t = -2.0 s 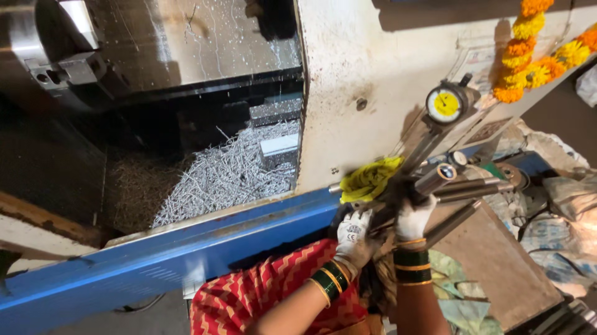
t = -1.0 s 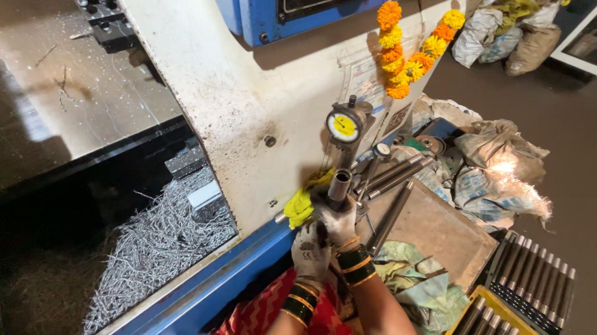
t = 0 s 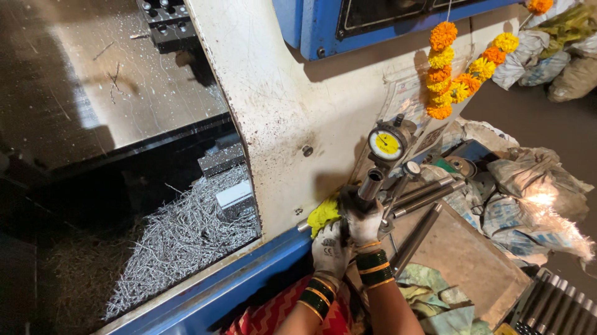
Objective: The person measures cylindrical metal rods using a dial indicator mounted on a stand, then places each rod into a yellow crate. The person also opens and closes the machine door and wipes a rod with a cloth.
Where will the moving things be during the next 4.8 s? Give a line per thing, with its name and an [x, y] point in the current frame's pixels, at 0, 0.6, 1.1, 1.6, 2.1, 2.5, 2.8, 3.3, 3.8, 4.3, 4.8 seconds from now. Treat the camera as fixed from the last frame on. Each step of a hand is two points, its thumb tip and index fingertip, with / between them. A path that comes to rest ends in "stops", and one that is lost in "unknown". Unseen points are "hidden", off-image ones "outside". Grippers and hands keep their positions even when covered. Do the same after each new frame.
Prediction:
hollow steel rod with shiny machined end: [365, 195] [362, 195] [356, 220] [358, 210] [358, 210] [358, 210] [358, 210] [358, 210] [358, 210] hidden hidden
dark steel rod with one shiny tip: [417, 238] [417, 238] [417, 238] [417, 238] [424, 246] [458, 281] [461, 314] outside [230, 334] [148, 260] [117, 167]
dirty olive-green rag: [415, 298] [415, 298] [415, 298] [418, 314] [418, 312] [425, 310] [419, 311] [400, 313] hidden hidden hidden
left hand: [353, 233]/[343, 216] [352, 233]/[341, 213] [349, 247]/[332, 226] [385, 310]/[383, 290] [396, 321]/[393, 301] [401, 321]/[410, 306] [403, 320]/[410, 295] [293, 290]/[312, 292] outside/[150, 313] outside outside
right hand: [341, 192]/[345, 186] [340, 187]/[346, 183] [385, 227]/[391, 212] [413, 242]/[426, 244] [411, 233]/[418, 238] [458, 267]/[442, 257] [483, 330]/[456, 314] [392, 319]/[371, 314] [287, 278]/[271, 281] [198, 236]/[178, 241] [152, 152]/[149, 154]

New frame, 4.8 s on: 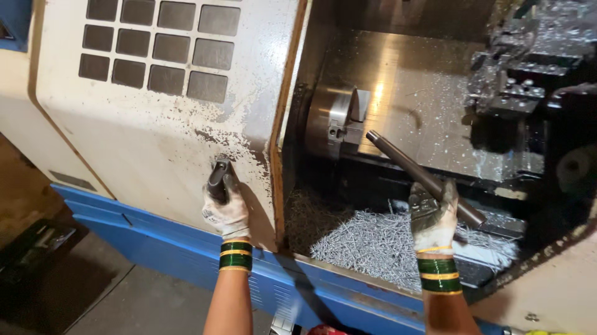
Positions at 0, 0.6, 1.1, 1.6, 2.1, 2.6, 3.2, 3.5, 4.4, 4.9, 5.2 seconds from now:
dark steel rod with one shiny tip: [424, 179] [417, 141] [381, 132] [373, 129] [368, 129] [367, 128] [368, 128] [370, 128] hidden hidden hidden
white sliding machine door with window grid and handle: [159, 126] [159, 126] [159, 126] [159, 126] [159, 126] [159, 126] [159, 126] [159, 117] [167, 151] [215, 199] [229, 202]
left hand: [230, 173]/[220, 176] [223, 177]/[211, 179] [220, 178]/[207, 178] [219, 178]/[206, 178] [219, 177]/[206, 177] [218, 177]/[207, 181] [220, 176]/[208, 180] [222, 171]/[210, 176] [272, 237]/[269, 219] outside outside
right hand: [453, 183]/[444, 182] [452, 130]/[441, 136] [385, 129]/[380, 131] [371, 143]/[404, 127] [365, 146]/[384, 129] [368, 143]/[387, 139] [366, 140]/[376, 136] [372, 145]/[385, 121] unknown

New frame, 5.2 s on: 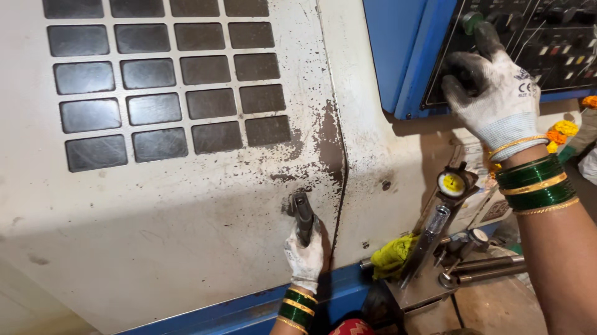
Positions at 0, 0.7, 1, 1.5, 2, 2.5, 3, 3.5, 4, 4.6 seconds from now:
hollow steel rod with shiny machined end: [424, 244] [424, 244] [424, 244] [424, 244] [424, 244] [424, 244] [424, 244] [389, 279] [390, 270] [400, 260]
white sliding machine door with window grid and handle: [182, 186] [197, 206] stops
left hand: [316, 222]/[309, 216] [274, 264]/[269, 254] [273, 252]/[270, 243] [287, 244]/[284, 237] [289, 246]/[284, 239] [290, 250]/[285, 243] [289, 253]/[284, 247] [290, 260]/[284, 254] [393, 283]/[379, 264] [409, 292]/[399, 263]
right hand: [449, 86]/[452, 61] [437, 90]/[442, 69] [414, 88]/[421, 79] [419, 89]/[417, 82] [412, 98]/[409, 86] [487, 160]/[483, 143] [418, 289]/[433, 265] [373, 284]/[384, 278] [381, 283]/[387, 274] [383, 303]/[406, 286]

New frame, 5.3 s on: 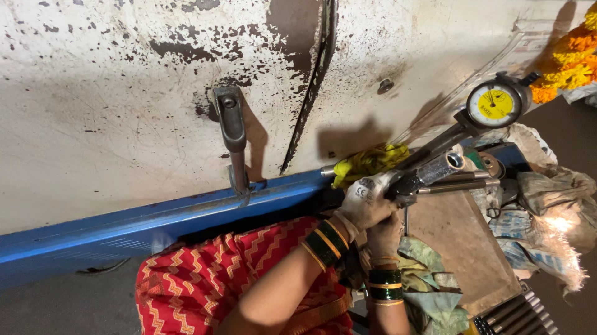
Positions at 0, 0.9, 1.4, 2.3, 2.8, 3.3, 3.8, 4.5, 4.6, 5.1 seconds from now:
hollow steel rod with shiny machined end: [420, 179] [417, 175] [419, 167] [420, 161] [425, 173] [428, 175] [428, 173] [423, 172] [425, 173] [448, 184]
bore gauge with white dial and long stem: [435, 169] [435, 169] [435, 169] [435, 169] [435, 169] [435, 169] [437, 166] [481, 164] [522, 159] outside
left hand: [408, 199]/[403, 175] [403, 198]/[399, 171] [394, 188]/[399, 160] [404, 184]/[397, 153] [407, 197]/[403, 166] [423, 198]/[418, 178] [432, 192]/[430, 180] [422, 198]/[426, 175] [422, 199]/[425, 175] [444, 212]/[447, 180]
right hand: [361, 202]/[375, 188] [358, 198]/[372, 182] [365, 197]/[380, 180] [363, 185]/[376, 179] [369, 200]/[377, 189] [467, 189]/[475, 182] [473, 148]/[467, 138] [505, 171]/[513, 153] [576, 163]/[578, 152] outside

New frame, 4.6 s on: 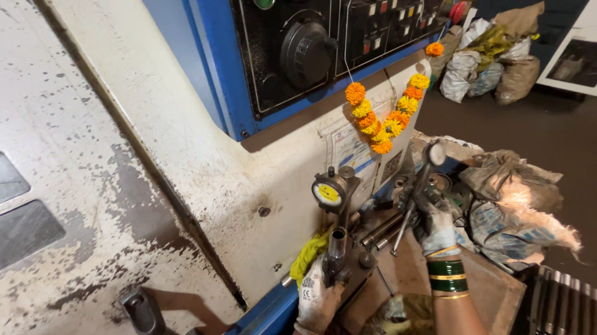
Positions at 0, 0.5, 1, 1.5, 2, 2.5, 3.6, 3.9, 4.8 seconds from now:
hollow steel rod with shiny machined end: [335, 253] [326, 270] [335, 265] [335, 279] [337, 279] [340, 274] [344, 275] stops
bore gauge with white dial and long stem: [417, 189] [458, 182] [398, 187] [376, 194] [371, 199] [356, 215] [348, 228] [350, 233] [358, 240]
left hand: [344, 276]/[335, 255] [334, 293]/[323, 267] [329, 269]/[328, 241] [324, 259]/[342, 252] [327, 265]/[343, 257] [331, 269]/[335, 245] [334, 277]/[340, 247] [337, 269]/[341, 249] [333, 266]/[344, 252]
right hand: [419, 192]/[416, 184] [443, 199]/[460, 165] [375, 209]/[392, 159] [363, 215]/[369, 174] [356, 218]/[360, 185] [344, 231]/[349, 178] [334, 242]/[340, 190] [335, 244]/[334, 203] [342, 247]/[344, 202]

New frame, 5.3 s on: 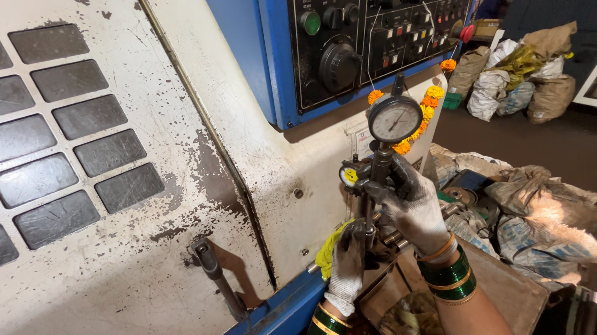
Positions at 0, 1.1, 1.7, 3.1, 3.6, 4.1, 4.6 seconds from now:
hollow steel rod with shiny machined end: [368, 242] [357, 225] [355, 223] [381, 256] [473, 310] outside outside
bore gauge with white dial and long stem: [380, 169] [412, 198] [394, 224] stops
left hand: [356, 235]/[358, 217] [369, 225]/[360, 213] [368, 222]/[362, 209] [393, 255]/[382, 240] [493, 316]/[486, 292] outside outside
right hand: [368, 186]/[371, 160] [423, 181]/[408, 179] [392, 215]/[384, 210] [391, 286]/[392, 259] [442, 323]/[428, 310] outside outside

